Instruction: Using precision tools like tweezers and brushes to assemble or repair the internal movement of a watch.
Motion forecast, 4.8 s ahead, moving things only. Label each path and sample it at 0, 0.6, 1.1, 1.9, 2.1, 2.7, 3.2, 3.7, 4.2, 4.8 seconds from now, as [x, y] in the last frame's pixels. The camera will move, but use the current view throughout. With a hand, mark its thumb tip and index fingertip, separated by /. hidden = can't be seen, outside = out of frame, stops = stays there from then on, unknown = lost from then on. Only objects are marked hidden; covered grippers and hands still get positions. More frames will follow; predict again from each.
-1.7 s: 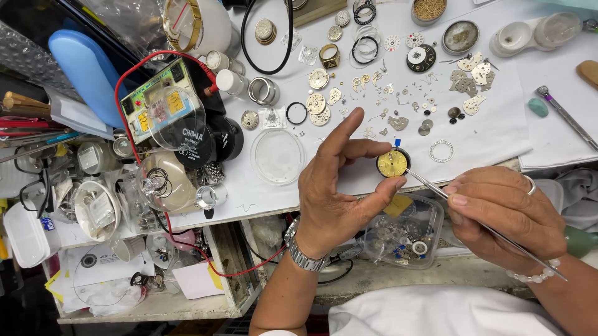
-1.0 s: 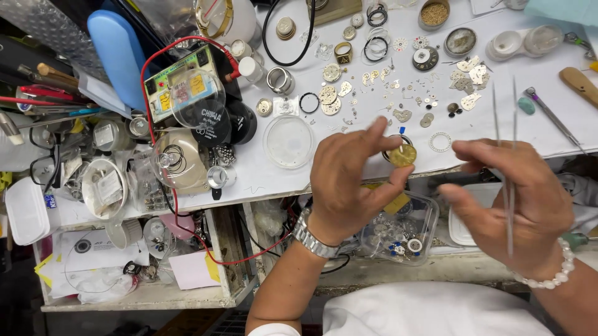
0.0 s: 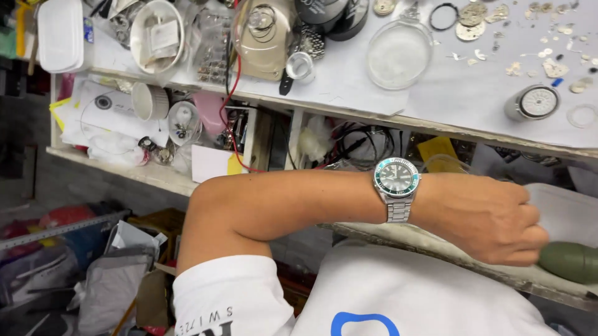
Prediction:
steel tweezers: [562, 187] [460, 212] [453, 209] outside outside outside outside outside outside outside
left hand: [537, 243]/[511, 241] [513, 256]/[488, 236] [466, 194]/[476, 192] [588, 134]/[550, 58] [587, 118]/[556, 51] [547, 115]/[567, 34] [557, 114]/[575, 35] [553, 127]/[572, 56] [550, 126]/[572, 59] [550, 127]/[572, 62]
right hand: [484, 205]/[520, 156] [416, 232]/[439, 202] [427, 227]/[439, 206] outside outside outside outside outside outside [596, 167]/outside

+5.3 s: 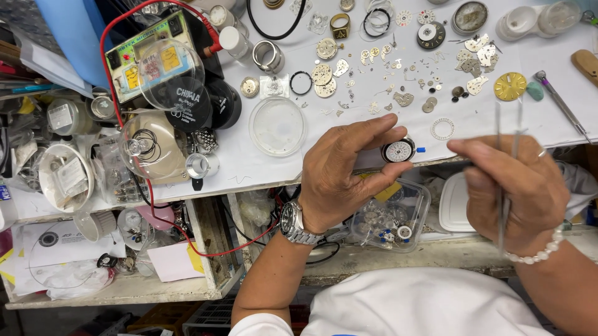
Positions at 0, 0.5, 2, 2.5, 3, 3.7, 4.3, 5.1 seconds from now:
steel tweezers: [505, 182] [463, 154] stops
right hand: [466, 171]/[477, 151] [421, 152]/[422, 137] [422, 151]/[424, 139] [422, 150]/[424, 139] [422, 154]/[426, 139] stops

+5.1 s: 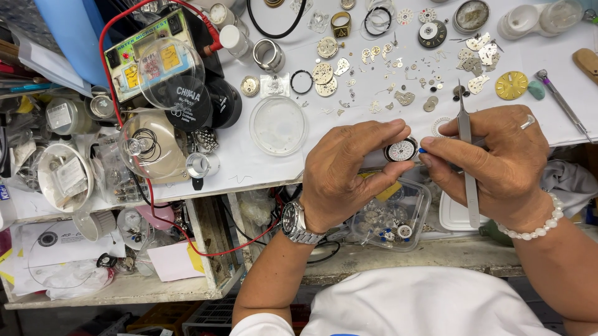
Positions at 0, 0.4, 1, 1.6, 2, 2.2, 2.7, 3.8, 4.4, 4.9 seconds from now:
steel tweezers: [466, 154] [467, 154] [466, 157] [464, 156] [472, 154] [480, 161] outside outside outside outside
watch movement in round holder with blue stem: [401, 150] [401, 150] [401, 150] [402, 149] [397, 139] [399, 134] [405, 140] stops
left hand: [412, 163]/[393, 128] [413, 162]/[394, 127] [413, 162]/[394, 127] [412, 160]/[393, 124] [410, 153]/[386, 115] [416, 148]/[389, 102] [423, 154]/[397, 106] [423, 154]/[402, 112] [423, 154]/[405, 114] [422, 156]/[401, 117]
right hand: [427, 152]/[426, 137] [427, 153]/[426, 136] [426, 151]/[427, 135] [427, 151]/[425, 136] [427, 156]/[429, 131] [440, 168]/[438, 128] [578, 137]/outside outside outside outside

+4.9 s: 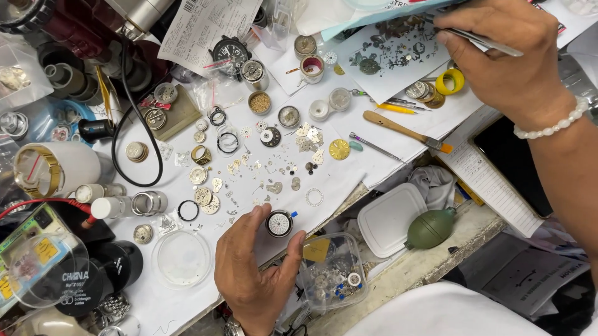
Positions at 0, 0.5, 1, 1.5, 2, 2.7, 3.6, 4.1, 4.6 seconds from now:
steel tweezers: [475, 38] [482, 22] [468, 28] [477, 30] [462, 30] [498, 21] [473, 49] [438, 103] [396, 168]
left hand: [299, 229]/[258, 215] [298, 230]/[259, 216] [299, 229]/[258, 215] [298, 229]/[259, 214] [300, 228]/[260, 215] [300, 232]/[261, 220] [304, 233]/[263, 219] [300, 231]/[259, 216] [301, 227]/[246, 217]
right hand: [439, 28]/[441, 25] [441, 17]/[447, 12] [439, 22]/[439, 11] [443, 26]/[444, 14] [444, 30]/[442, 17] [460, 22]/[464, 9] [465, 51]/[462, 37] unknown

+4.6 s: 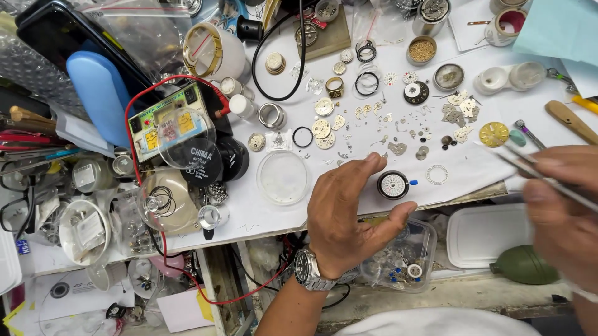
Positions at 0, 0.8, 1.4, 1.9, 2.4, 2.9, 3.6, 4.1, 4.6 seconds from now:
steel tweezers: [551, 182] [481, 168] [455, 160] [457, 161] [454, 159] [506, 113] [515, 168] [494, 185] [481, 185]
small white calendar disc: [413, 90] [413, 90] [413, 90] [406, 93] [406, 92] [403, 80] stops
right hand: [534, 184]/[546, 162] [464, 154]/[469, 141] [442, 146]/[435, 137] [444, 146]/[439, 138] [443, 142]/[432, 137] [458, 89]/[479, 87] [490, 154]/[510, 134] [469, 170]/[485, 156] [455, 170]/[465, 159]

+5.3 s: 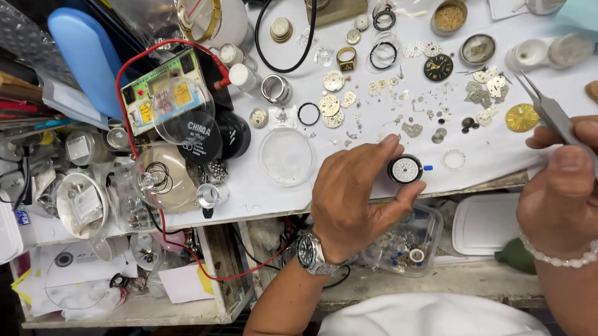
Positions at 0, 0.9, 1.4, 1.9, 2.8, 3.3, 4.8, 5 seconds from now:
steel tweezers: [556, 117] [557, 135] [554, 139] [551, 153] [545, 177] [514, 106] [482, 95] [481, 79]
left hand: [421, 176]/[390, 145] [426, 183]/[394, 153] [426, 178]/[391, 149] [432, 188]/[388, 145] [422, 179]/[394, 147] stops
right hand: [566, 154]/[579, 123] [555, 151]/[567, 124] [547, 150]/[560, 126] [539, 155]/[553, 129] [517, 161]/[528, 142] [483, 102]/[483, 68] [470, 92]/[456, 73] [464, 78]/[452, 55]

